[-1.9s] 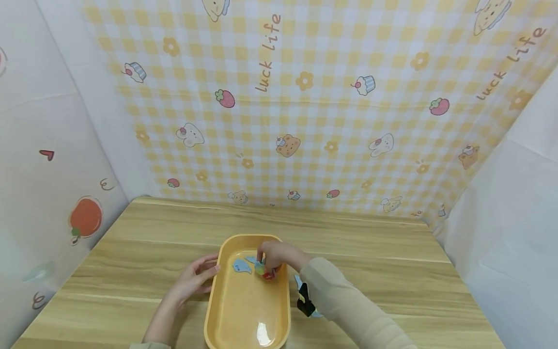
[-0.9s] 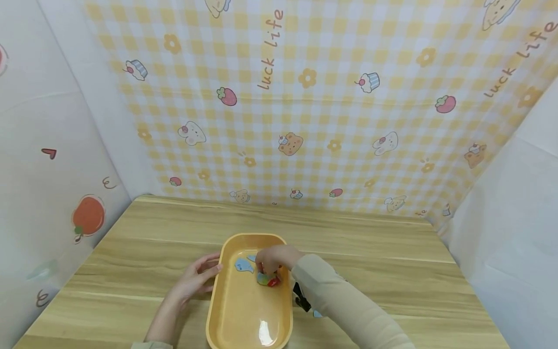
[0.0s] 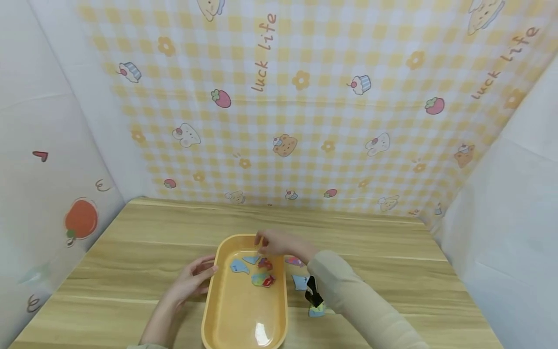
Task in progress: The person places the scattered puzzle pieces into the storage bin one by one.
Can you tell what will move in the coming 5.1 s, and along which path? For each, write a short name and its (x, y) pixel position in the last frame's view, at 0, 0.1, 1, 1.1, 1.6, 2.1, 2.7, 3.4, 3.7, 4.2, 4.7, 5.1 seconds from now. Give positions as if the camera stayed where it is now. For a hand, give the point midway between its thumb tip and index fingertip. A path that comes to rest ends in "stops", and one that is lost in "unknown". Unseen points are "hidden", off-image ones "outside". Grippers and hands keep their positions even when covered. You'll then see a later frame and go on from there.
pink and purple puzzle piece: (295, 261) (295, 261) (295, 261) (295, 261) (295, 261) (294, 260) (294, 263) (297, 254) (297, 251) (295, 243) (285, 239) (272, 242)
right hand: (254, 251) (257, 246) (289, 243) (290, 246) (295, 258) (294, 263) (295, 266) (295, 259) (298, 256) (294, 247) (285, 242) (272, 246)

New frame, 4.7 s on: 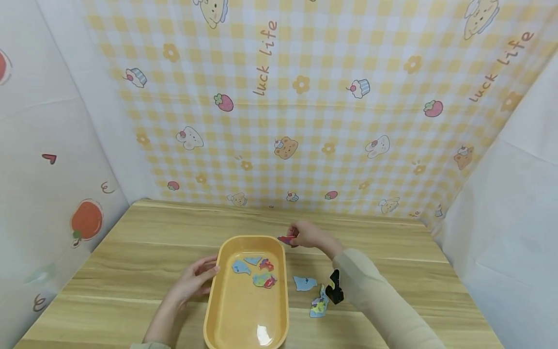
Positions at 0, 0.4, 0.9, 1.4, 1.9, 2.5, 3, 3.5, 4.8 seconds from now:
pink and purple puzzle piece: (286, 239) (273, 243) (259, 249) (249, 258) (242, 272) (238, 282) stops
right hand: (286, 243) (273, 246) (260, 253) (250, 262) (243, 273) (238, 283) (238, 281) (243, 265) (295, 266)

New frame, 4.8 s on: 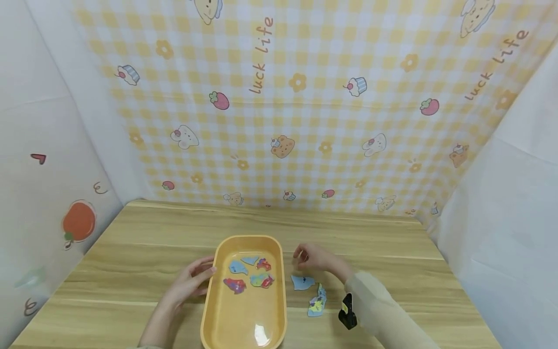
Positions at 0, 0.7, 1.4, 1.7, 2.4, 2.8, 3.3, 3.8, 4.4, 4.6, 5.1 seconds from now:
light blue puzzle piece: (303, 282) (299, 283) (299, 282) (304, 283) (303, 264) (294, 257) (274, 265) (252, 280) (242, 295) (239, 301) (236, 305)
right hand: (293, 265) (297, 285) (298, 284) (301, 281) (298, 263) (291, 256) (270, 265) (248, 280) (237, 294) (235, 299) (231, 303)

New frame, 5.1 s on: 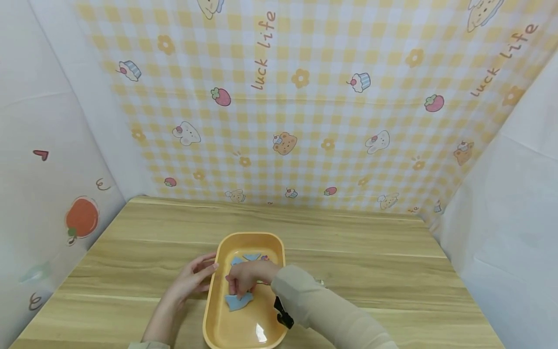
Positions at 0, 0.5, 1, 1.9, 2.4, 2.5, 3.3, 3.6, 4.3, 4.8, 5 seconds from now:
right hand: (233, 300) (233, 300) (235, 290) (264, 264) (278, 260) (281, 261) (304, 276) (310, 282) (313, 293) stops

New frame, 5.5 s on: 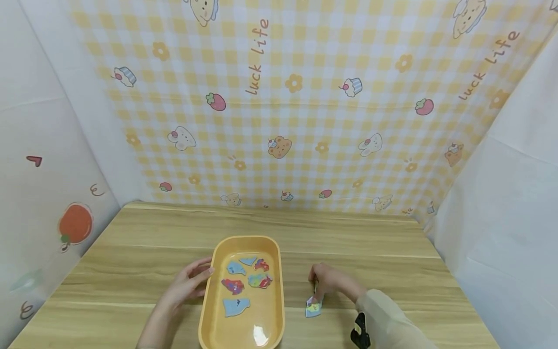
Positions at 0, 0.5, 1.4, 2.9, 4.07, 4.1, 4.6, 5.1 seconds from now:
blue and yellow puzzle piece: (314, 306) (312, 306) (312, 291) (269, 287) (258, 318) stops
right hand: (310, 296) (307, 295) (308, 282) (262, 276) (254, 306) (254, 306) (251, 309) (250, 302)

